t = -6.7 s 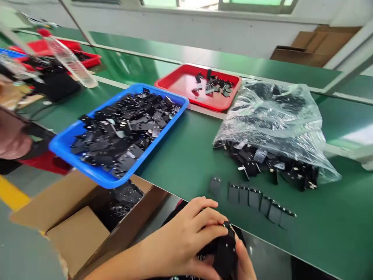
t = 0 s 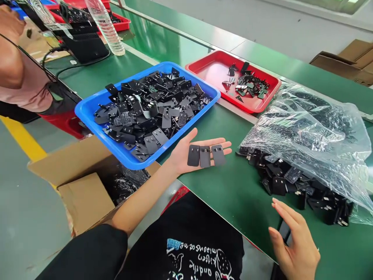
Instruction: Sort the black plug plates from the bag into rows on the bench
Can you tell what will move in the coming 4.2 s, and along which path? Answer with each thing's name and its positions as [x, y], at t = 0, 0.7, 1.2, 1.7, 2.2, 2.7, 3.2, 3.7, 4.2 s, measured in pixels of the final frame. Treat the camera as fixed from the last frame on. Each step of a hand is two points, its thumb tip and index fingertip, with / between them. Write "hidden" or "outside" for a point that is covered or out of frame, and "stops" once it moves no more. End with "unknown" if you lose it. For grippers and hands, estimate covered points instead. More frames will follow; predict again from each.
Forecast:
set of three black plug plates: [206, 156] [221, 178] [225, 175] [224, 175] [227, 172] [221, 152] [220, 157] [219, 158] [217, 156]
left hand: [200, 130]/[224, 140] [220, 153]/[243, 161] [220, 151]/[244, 161] [218, 149]/[243, 162] [221, 144]/[249, 157] [217, 125]/[242, 142] [217, 129]/[241, 144] [214, 130]/[241, 146] [211, 129]/[239, 142]
right hand: [270, 225]/[277, 206] [220, 190]/[220, 177] [233, 175]/[236, 158] [225, 187]/[231, 162] [235, 183]/[250, 156] [248, 180]/[264, 158] [250, 177]/[263, 158] [245, 177]/[256, 158] [236, 178]/[252, 157]

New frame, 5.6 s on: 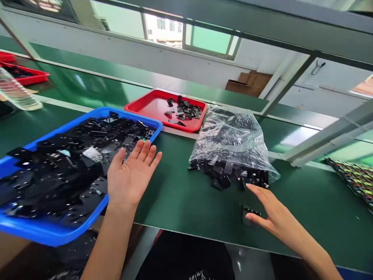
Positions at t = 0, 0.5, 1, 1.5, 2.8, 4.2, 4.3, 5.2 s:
overlapping bunch of black plug plates: [251, 215] [242, 211] [239, 212] [236, 216] [225, 229] [221, 224] [219, 222] [166, 190]
left hand: [126, 151]/[140, 143] [215, 199]/[225, 208] [218, 200]/[227, 201] [217, 195]/[233, 200] [215, 208]/[232, 221] [211, 199]/[232, 214] [209, 198]/[230, 210] [163, 178]/[181, 174]
right hand: [247, 213]/[246, 189] [234, 219]/[237, 197] [231, 217]/[236, 204] [228, 220]/[230, 207] [227, 242]/[225, 215] [223, 239]/[224, 205] [222, 235]/[219, 201] [181, 191]/[172, 170]

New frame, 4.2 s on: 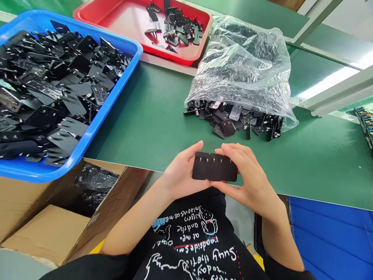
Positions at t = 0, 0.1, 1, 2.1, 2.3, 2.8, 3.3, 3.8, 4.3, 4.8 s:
overlapping bunch of black plug plates: [214, 167] [212, 165] [145, 132] [183, 108] [181, 109] [180, 111] [232, 69] [142, 87] hidden hidden
left hand: [204, 143]/[229, 157] [202, 142]/[227, 153] [136, 117]/[163, 112] [174, 70]/[216, 80] [170, 69]/[214, 82] [170, 70]/[212, 87] outside/[181, 11] [150, 82]/[150, 100] [67, 65]/[48, 51] [53, 70]/[35, 58]
right hand: [215, 180]/[221, 147] [214, 176]/[214, 143] [161, 131]/[142, 101] [195, 130]/[182, 72] [196, 128]/[186, 78] [195, 127]/[183, 84] [230, 89]/[230, 52] [215, 111]/[205, 78] [212, 126]/[198, 110] unknown

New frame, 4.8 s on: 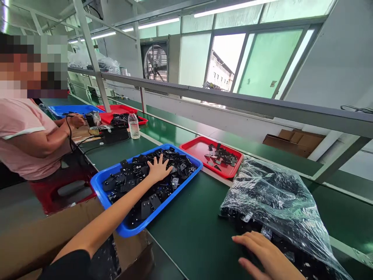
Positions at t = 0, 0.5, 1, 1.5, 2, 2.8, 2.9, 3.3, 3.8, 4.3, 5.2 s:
clear plastic bag of plug plates: [277, 210] [277, 210] [272, 200] [272, 201] [277, 205] stops
black plug plate: hidden hidden hidden hidden [230, 238] [210, 233] [212, 233] [213, 229] [203, 230] [196, 244] [206, 256]
black plug plate: hidden hidden hidden hidden hidden hidden hidden [224, 248] [236, 250] [226, 270] [230, 257]
black plug plate: hidden hidden hidden hidden hidden hidden [222, 242] [231, 267] hidden hidden hidden
left hand: [171, 168]/[167, 161] [177, 178]/[173, 170] [255, 220]/[258, 207] [243, 214]/[246, 201] [233, 221]/[236, 214] [203, 244]/[207, 221] [209, 249]/[213, 228] [212, 243]/[211, 227] [204, 229]/[196, 240] [203, 254]/[204, 229] [209, 270]/[211, 240]

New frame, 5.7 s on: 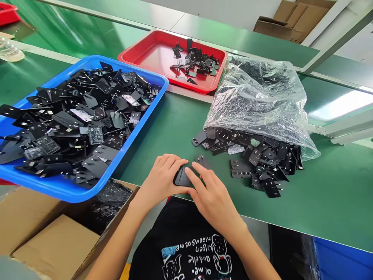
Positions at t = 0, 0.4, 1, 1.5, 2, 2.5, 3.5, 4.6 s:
black plug plate: [181, 177] [180, 177] hidden hidden hidden [148, 160] stops
black plug plate: [188, 177] [185, 177] [181, 174] [177, 171] hidden hidden [159, 162] [159, 162]
black plug plate: [202, 163] [204, 166] [198, 168] [193, 169] [183, 167] [178, 168] [169, 163] [169, 163]
black plug plate: hidden hidden hidden hidden [210, 146] [207, 176] stops
black plug plate: hidden hidden hidden hidden hidden hidden [234, 190] [219, 182]
left hand: [191, 185]/[187, 165] [191, 188]/[188, 166] [206, 196]/[199, 170] [185, 181]/[182, 158] [190, 177]/[187, 159] [193, 174]/[186, 154] [205, 144]/[209, 147] [210, 192]/[211, 166]
right hand: [195, 184]/[189, 168] [205, 179]/[199, 166] [200, 146]/[191, 135] [189, 169]/[194, 157] [209, 150]/[210, 146] [209, 157]/[214, 154] [241, 202]/[236, 195] [220, 193]/[215, 186]

